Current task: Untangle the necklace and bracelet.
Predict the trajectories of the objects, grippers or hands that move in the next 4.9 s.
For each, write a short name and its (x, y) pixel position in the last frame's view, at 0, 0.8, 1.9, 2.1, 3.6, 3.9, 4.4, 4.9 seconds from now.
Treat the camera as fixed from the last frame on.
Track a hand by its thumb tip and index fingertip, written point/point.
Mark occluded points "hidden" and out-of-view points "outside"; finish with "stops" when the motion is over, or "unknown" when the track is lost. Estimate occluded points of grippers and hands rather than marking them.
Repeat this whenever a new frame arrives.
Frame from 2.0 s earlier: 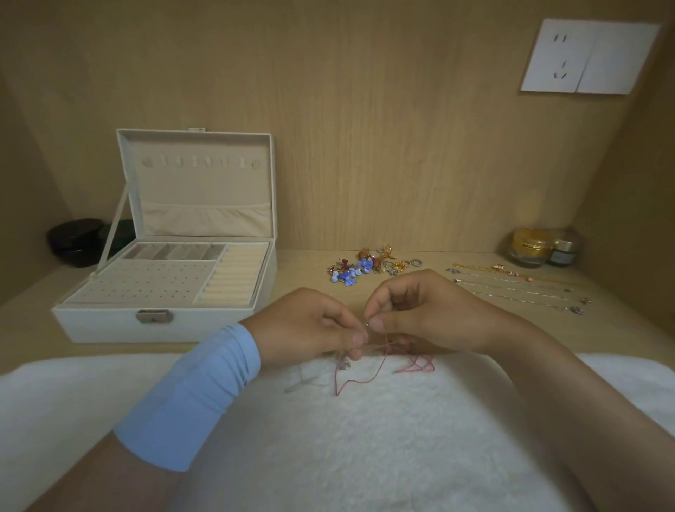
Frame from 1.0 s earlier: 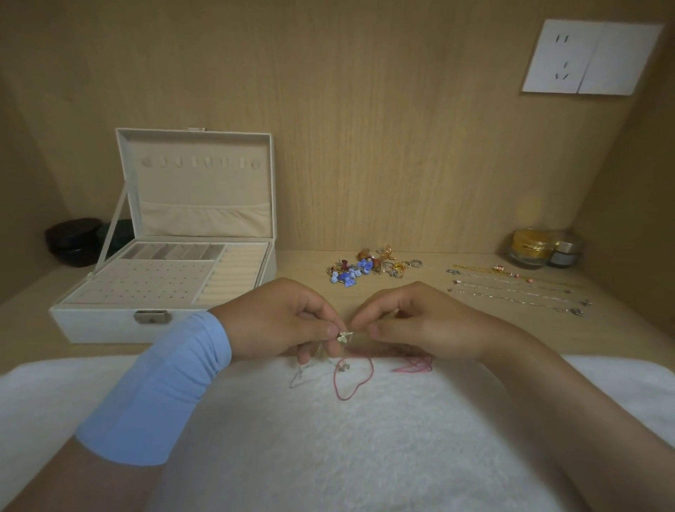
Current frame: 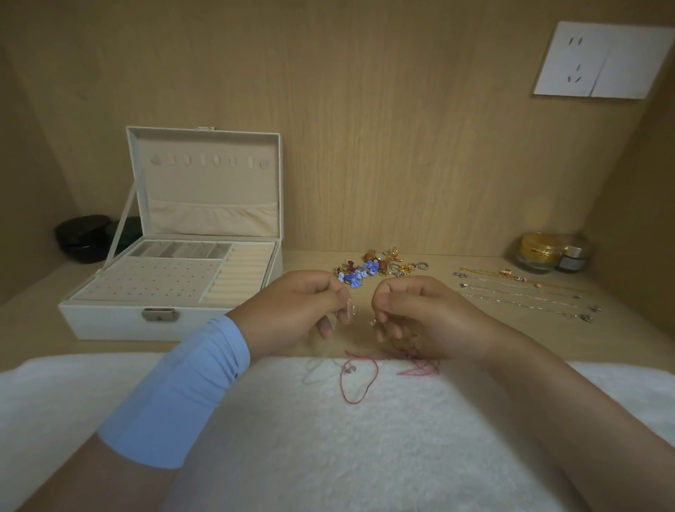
thin pale chain necklace with small pendant: (362, 314) (378, 290) (546, 312) (555, 318) (543, 318) stops
gold chain necklace with gold pendant: hidden (410, 336) (410, 336) (410, 336) (394, 292) (412, 275) (385, 283) (358, 314)
left hand: (345, 296)/(351, 311) (346, 294)/(355, 298) (454, 295)/(452, 299) (463, 303)/(463, 305) (385, 289)/(387, 273) (403, 282)/(414, 286) (380, 278)/(387, 282) (361, 269)/(361, 273)
right hand: (372, 304)/(384, 321) (394, 272)/(390, 280) (574, 319)/(590, 324) (582, 322)/(594, 332) (403, 295)/(403, 300) (419, 240)/(417, 246) (429, 239)/(427, 244) (360, 328)/(366, 330)

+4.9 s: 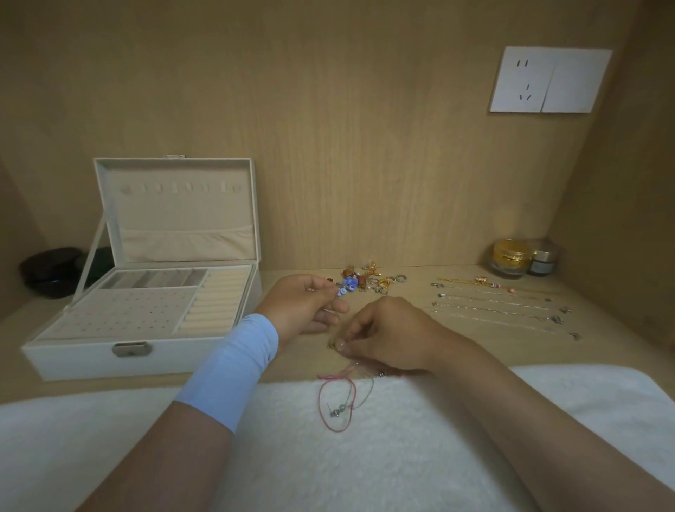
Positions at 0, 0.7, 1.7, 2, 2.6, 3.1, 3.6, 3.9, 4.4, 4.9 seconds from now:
gold chain necklace with gold pendant: (336, 333) (326, 337) (339, 328) (343, 339) (351, 337) (345, 308) (353, 297) (348, 290) (347, 280) (448, 292)
left hand: (337, 287)/(338, 291) (317, 310)/(322, 313) (351, 311)/(348, 312) (338, 331)/(339, 325) (347, 320)/(342, 328) (348, 291)/(351, 301) (346, 299)/(353, 307) (338, 282)/(341, 294) (318, 288)/(313, 304) (383, 285)/(390, 287)
right hand: (339, 347)/(345, 349) (349, 326)/(347, 335) (352, 306)/(349, 317) (364, 340)/(370, 345) (359, 335)/(357, 335) (356, 299)/(353, 303) (389, 263)/(387, 278) (392, 247)/(392, 274) (407, 254)/(426, 274) (509, 301)/(505, 294)

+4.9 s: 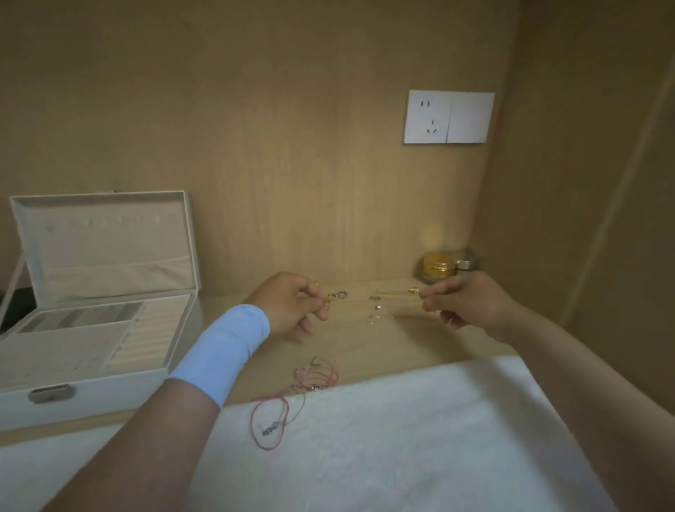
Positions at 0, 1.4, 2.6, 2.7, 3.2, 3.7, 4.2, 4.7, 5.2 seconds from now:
gold chain necklace with gold pendant: (369, 305) (421, 347) stops
red cord with pink charm: (292, 392) (291, 392) (287, 316) (289, 319) (281, 340) (299, 337) (254, 340) (262, 335) (241, 347)
silver chain with charm: (289, 418) (289, 418) (304, 356) (311, 356) (323, 362) (315, 369) (254, 345) (293, 345) (267, 323)
left hand: (316, 303)/(322, 304) (281, 361)/(293, 369) (251, 300)/(253, 318) (262, 320)/(262, 335) (249, 345)/(253, 356) (295, 332)/(294, 346) (257, 291)/(260, 306) (266, 301)/(271, 315) (237, 290)/(237, 305)
right hand: (427, 308)/(424, 302) (307, 376)/(310, 369) (305, 307)/(305, 326) (306, 300)/(307, 322) (303, 327)/(304, 339) (297, 330)/(300, 346) (299, 337)/(289, 343) (297, 325)/(286, 342) (295, 331)/(277, 330)

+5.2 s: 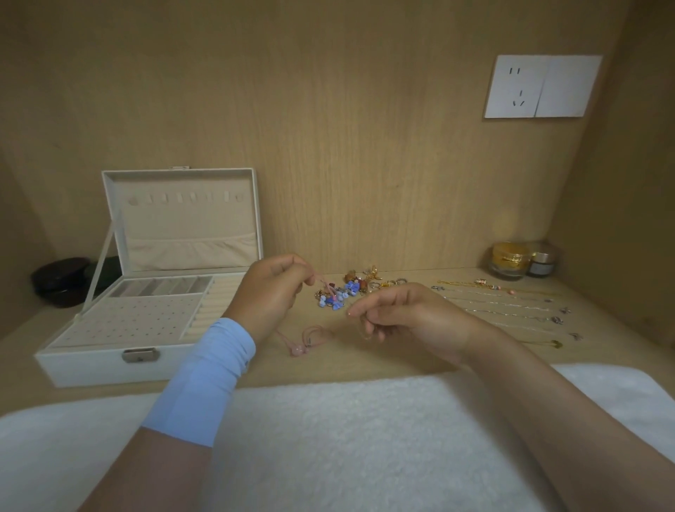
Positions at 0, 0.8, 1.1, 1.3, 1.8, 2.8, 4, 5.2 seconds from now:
red cord with pink charm: (311, 327) (314, 332) (352, 385) (326, 412) (325, 423) (334, 373) (330, 380) (327, 355)
silver chain with charm: (344, 305) (359, 306) (364, 378) (368, 439) (376, 441) hidden (351, 399) (338, 385)
left hand: (309, 269)/(311, 285) (325, 288)/(333, 303) (348, 356)/(343, 377) (319, 417)/(316, 426) (318, 419)/(330, 406) (318, 383)/(320, 390) (324, 371)/(328, 380) (320, 357)/(322, 370)
right hand: (365, 316)/(348, 313) (395, 314)/(374, 314) (421, 385)/(402, 410) (417, 409)/(399, 432) (333, 434)/(334, 426) (356, 361)/(342, 350) (332, 379)/(333, 384) (334, 340)/(331, 360)

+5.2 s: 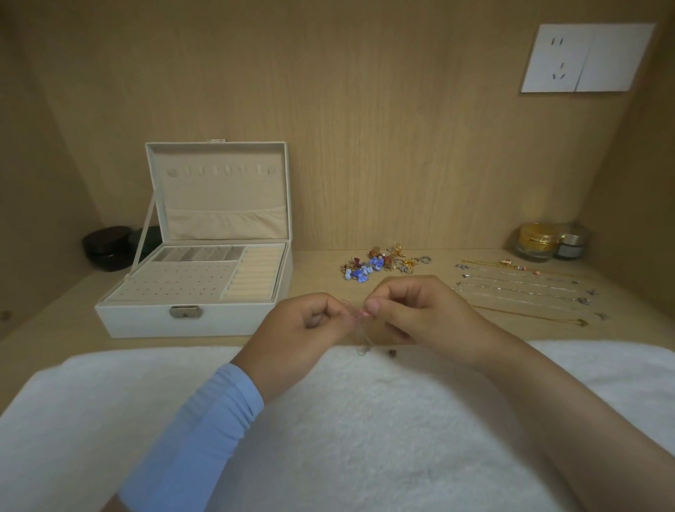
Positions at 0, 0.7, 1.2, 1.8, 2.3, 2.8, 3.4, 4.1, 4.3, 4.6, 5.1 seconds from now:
red cord with pink charm: (360, 315) (307, 400) (310, 401) (324, 373) (345, 373) (353, 276) (353, 293) (354, 306) (357, 311) (363, 313) (366, 318)
silver chain with charm: (369, 342) (354, 381) (351, 381) (369, 375) (349, 374) (348, 290) (389, 248) (398, 288) (383, 290) (387, 284) (386, 291)
left hand: (353, 317)/(354, 329) (316, 379)/(320, 379) (334, 358)/(337, 352) (306, 353)/(303, 359) (338, 370)/(341, 368) (353, 270)/(361, 277) (389, 254)/(388, 261) (384, 264)/(388, 272) (387, 269)/(392, 273) stops
right hand: (366, 302)/(364, 319) (356, 363)/(340, 356) (345, 354)/(343, 356) (393, 373)/(398, 374) (354, 365)/(354, 371) (366, 260)/(371, 274) (391, 250)/(394, 252) (392, 263)/(387, 263) (394, 265)/(390, 269) (399, 260)/(395, 266) (390, 265)/(388, 269)

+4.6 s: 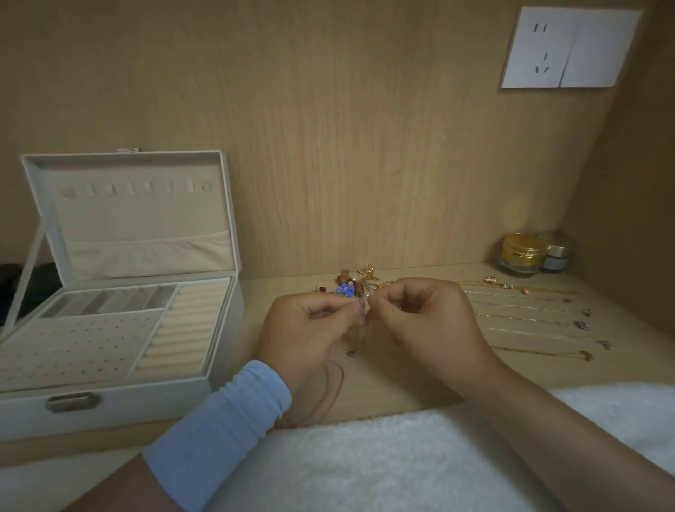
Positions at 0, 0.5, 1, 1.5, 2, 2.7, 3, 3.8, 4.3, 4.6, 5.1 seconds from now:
red cord with pink charm: (331, 375) (335, 382) (332, 377) (332, 375) (331, 364) (336, 370) (338, 368) (342, 323) (333, 344) (344, 338) (338, 330)
silver chain with charm: (360, 333) (359, 344) (359, 341) (364, 346) (371, 347) (367, 348) (360, 360) (359, 360) (378, 316) (373, 320) (391, 331)
left hand: (358, 309)/(368, 313) (359, 316)/(368, 315) (351, 302)/(361, 314) (363, 305)/(365, 309) (359, 304)/(369, 319) (369, 305)/(375, 320) (362, 302)/(374, 307) (334, 260)/(345, 258) (347, 296)/(348, 299) (363, 330)/(365, 324) (287, 321)/(271, 332)
right hand: (373, 299)/(369, 308) (363, 307)/(361, 314) (366, 305)/(361, 306) (363, 309)/(365, 311) (373, 294)/(370, 301) (367, 289)/(367, 306) (368, 284)/(365, 300) (350, 319)/(343, 327) (376, 284)/(364, 300) (371, 291)/(356, 300) (378, 294)/(372, 309)

